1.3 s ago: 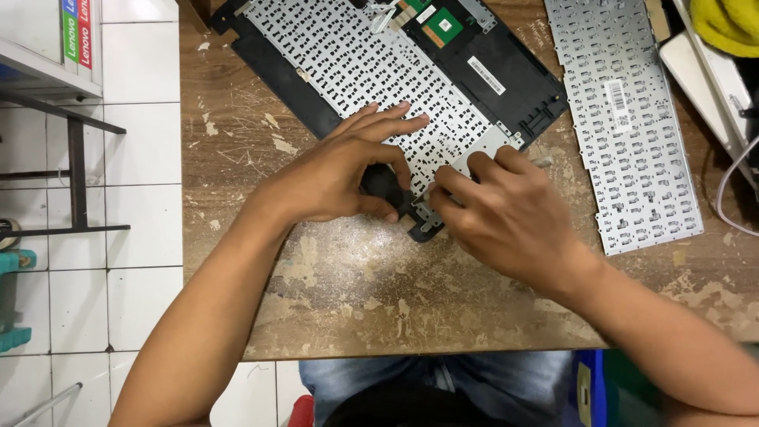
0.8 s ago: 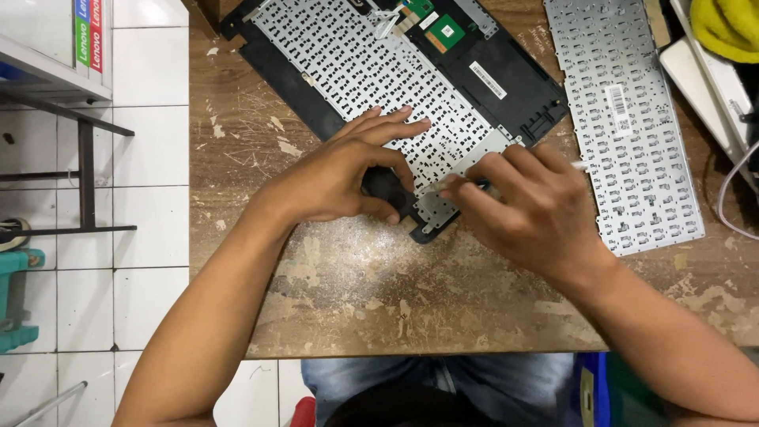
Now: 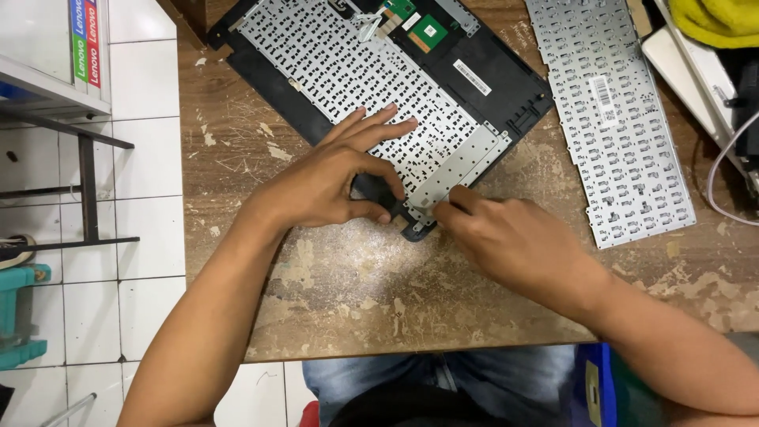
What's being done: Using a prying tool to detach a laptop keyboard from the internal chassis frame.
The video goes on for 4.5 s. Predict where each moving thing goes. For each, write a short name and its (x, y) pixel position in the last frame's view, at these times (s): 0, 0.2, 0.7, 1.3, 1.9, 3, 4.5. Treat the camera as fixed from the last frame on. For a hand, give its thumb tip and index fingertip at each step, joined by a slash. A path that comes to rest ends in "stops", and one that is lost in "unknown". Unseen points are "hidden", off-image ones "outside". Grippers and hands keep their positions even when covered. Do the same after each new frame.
thin metal prying tool: (436, 209) (439, 207) (436, 206) (436, 215) (437, 212) (438, 202) (462, 168)
left hand: (389, 227)/(398, 206) (396, 239)/(414, 191) (397, 233)/(424, 184) (395, 233)/(421, 185) (395, 230)/(422, 185) (394, 233)/(420, 185) (386, 233)/(419, 124)
right hand: (466, 220)/(445, 218) (448, 234)/(436, 220) (441, 228)/(442, 240) (438, 231)/(431, 233) (441, 227)/(435, 234) (436, 207)/(438, 194) (428, 193)/(423, 192)

